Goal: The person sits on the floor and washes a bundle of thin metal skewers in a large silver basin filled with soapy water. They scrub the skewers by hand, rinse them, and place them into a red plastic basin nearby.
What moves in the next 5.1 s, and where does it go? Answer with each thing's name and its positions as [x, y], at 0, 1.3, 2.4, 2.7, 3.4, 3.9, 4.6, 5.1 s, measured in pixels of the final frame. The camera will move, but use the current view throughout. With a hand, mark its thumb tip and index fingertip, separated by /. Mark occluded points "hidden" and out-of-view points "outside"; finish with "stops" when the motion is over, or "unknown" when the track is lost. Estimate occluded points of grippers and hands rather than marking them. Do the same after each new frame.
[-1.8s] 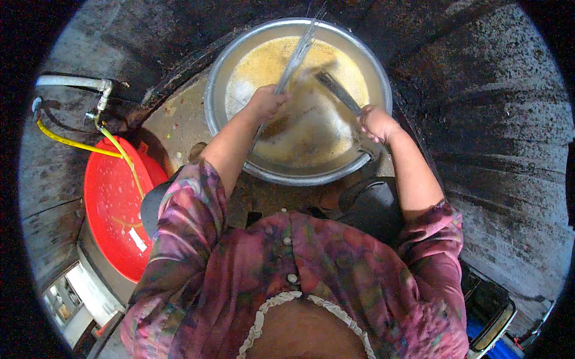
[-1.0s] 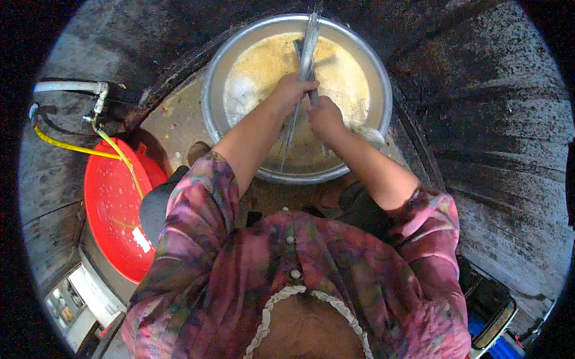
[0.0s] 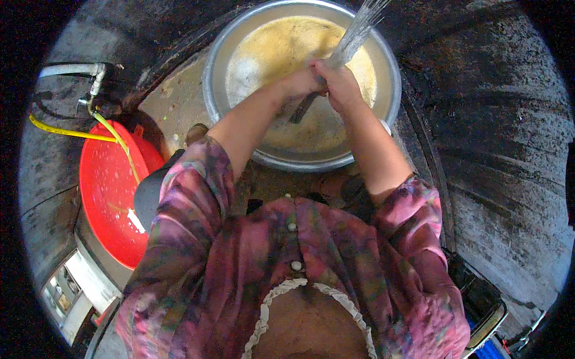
bundle of thin metal skewers: [333, 63] [347, 75] [313, 68] [308, 78] [291, 112] [298, 114] [274, 89] [301, 129]
left hand: [331, 89]/[335, 84] [302, 116]/[304, 108] [319, 93]/[324, 77] [307, 106]/[308, 100] [292, 129]/[296, 120] [298, 124]/[300, 116] [283, 83]/[284, 87] [308, 130]/[303, 121]
right hand: [318, 64]/[312, 63] [346, 57]/[343, 66] [306, 58]/[306, 64] [296, 75]/[297, 82] [279, 125]/[282, 115] [285, 123]/[285, 113] [305, 112]/[298, 119] [303, 126]/[299, 126]

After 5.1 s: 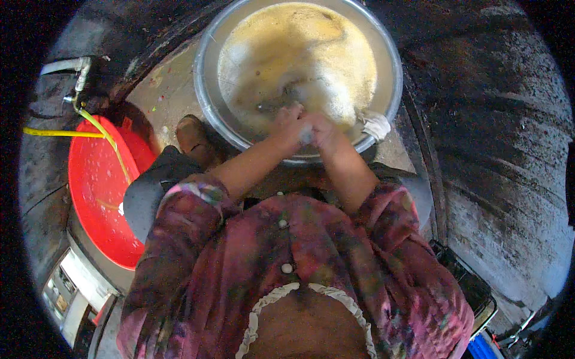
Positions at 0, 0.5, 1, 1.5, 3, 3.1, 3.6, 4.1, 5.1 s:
bundle of thin metal skewers: [301, 121] [327, 80] [367, 73] [387, 93] [337, 73] [337, 77] [359, 46] [395, 78] [323, 128]
left hand: [308, 123]/[303, 113] [294, 144]/[306, 123] [259, 120]/[271, 93] [249, 124]/[259, 98] [229, 119]/[235, 88] [231, 119]/[238, 87] [234, 121]/[240, 92] [231, 119]/[239, 91] [297, 153]/[298, 153]
right hand: [302, 118]/[298, 118] [348, 109]/[350, 107] [398, 99]/[399, 98] [414, 128]/[417, 128] [333, 104]/[335, 103] [336, 103]/[338, 103] [386, 78]/[387, 81] [415, 124]/[419, 127] [373, 112]/[381, 105]

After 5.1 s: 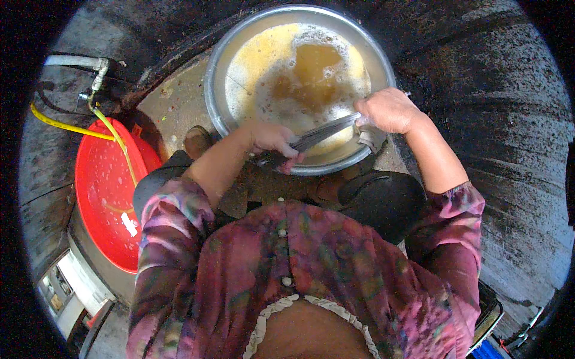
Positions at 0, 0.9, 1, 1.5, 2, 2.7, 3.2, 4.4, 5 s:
bundle of thin metal skewers: [319, 135] [268, 97] [274, 92] [234, 54] [219, 82] [228, 79] [285, 86] [198, 88] [143, 165]
left hand: [296, 157]/[297, 159] [264, 114]/[261, 120] [262, 111]/[259, 116] [200, 82]/[199, 82] [183, 108]/[178, 110] [204, 98]/[198, 104] [272, 106]/[271, 107] [177, 116]/[169, 120] [153, 198]/[152, 201]
right hand: [363, 118]/[369, 111] [364, 133]/[362, 115] [366, 132]/[362, 115] [361, 129]/[361, 117] [352, 126]/[352, 116] [358, 128]/[358, 116] [360, 134]/[357, 118] [351, 125]/[349, 112] [344, 113]/[344, 106]

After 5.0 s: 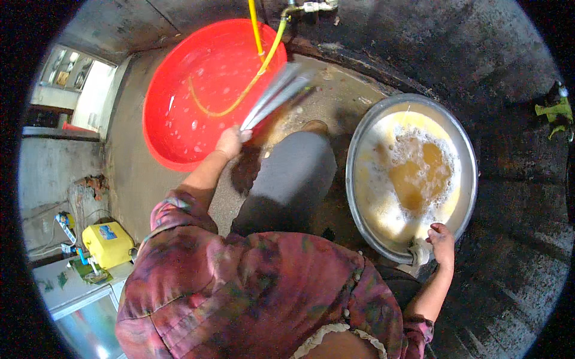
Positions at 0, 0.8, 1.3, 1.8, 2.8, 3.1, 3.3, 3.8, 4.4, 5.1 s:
bundle of thin metal skewers: [268, 101] [198, 112] hidden hidden hidden hidden hidden hidden hidden hidden
left hand: [247, 132]/[241, 133] [193, 138]/[188, 142] [210, 127]/[203, 114] [313, 75]/[316, 60] [376, 135]/[376, 134] [384, 152]/[384, 143] [385, 165]/[388, 155] [376, 187]/[376, 184] [363, 204]/[362, 204] [367, 202]/[365, 201]
right hand: [431, 231]/[433, 225] [422, 229]/[425, 225] [420, 232]/[426, 228] [439, 225]/[438, 228] [407, 220]/[409, 220] [401, 218]/[402, 222] [396, 217]/[395, 220] [387, 220]/[387, 219] [391, 210]/[393, 202] [368, 222]/[366, 215]

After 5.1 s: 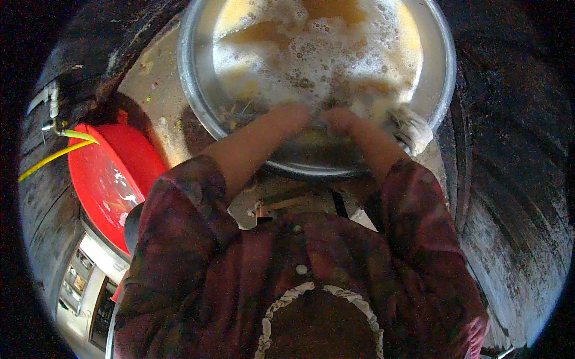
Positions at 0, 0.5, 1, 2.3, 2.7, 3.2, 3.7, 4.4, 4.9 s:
bundle of thin metal skewers: [310, 124] [304, 123] [292, 109] [258, 77] [215, 65] [209, 63] [271, 87] [314, 69] [317, 48]
left hand: [295, 128]/[296, 125] [300, 99]/[295, 88] [295, 118]/[292, 109] [263, 79]/[269, 70] [219, 67]/[227, 58] [239, 56]/[241, 56] [300, 84]/[300, 79] [295, 52]/[295, 46] [288, 32]/[293, 23]
right hand: [331, 126]/[324, 120] [328, 129]/[327, 125] [321, 108]/[317, 104] [366, 98]/[366, 84] [368, 67]/[367, 65] [361, 46]/[358, 44] [317, 82]/[313, 80] [326, 94]/[318, 80] [327, 77]/[323, 65]

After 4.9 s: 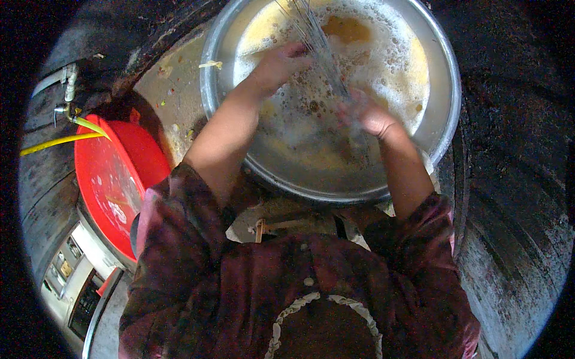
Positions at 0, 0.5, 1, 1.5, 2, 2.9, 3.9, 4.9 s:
bundle of thin metal skewers: [334, 79] [327, 82] [327, 82] [324, 88] [343, 93] [334, 104] [320, 88] [259, 60]
left hand: [310, 61]/[315, 51] [314, 83]/[316, 82] [339, 84]/[336, 88] [337, 98]/[338, 96] [352, 116]/[342, 110] [338, 130]/[340, 113] [334, 95]/[331, 88] [245, 4]/[244, 23]
right hand: [341, 107]/[338, 95] [322, 106]/[322, 98] [309, 106]/[315, 89] [310, 112]/[315, 101] [315, 123]/[320, 103] [319, 115]/[319, 100] [309, 111]/[319, 87] [344, 144]/[343, 139]

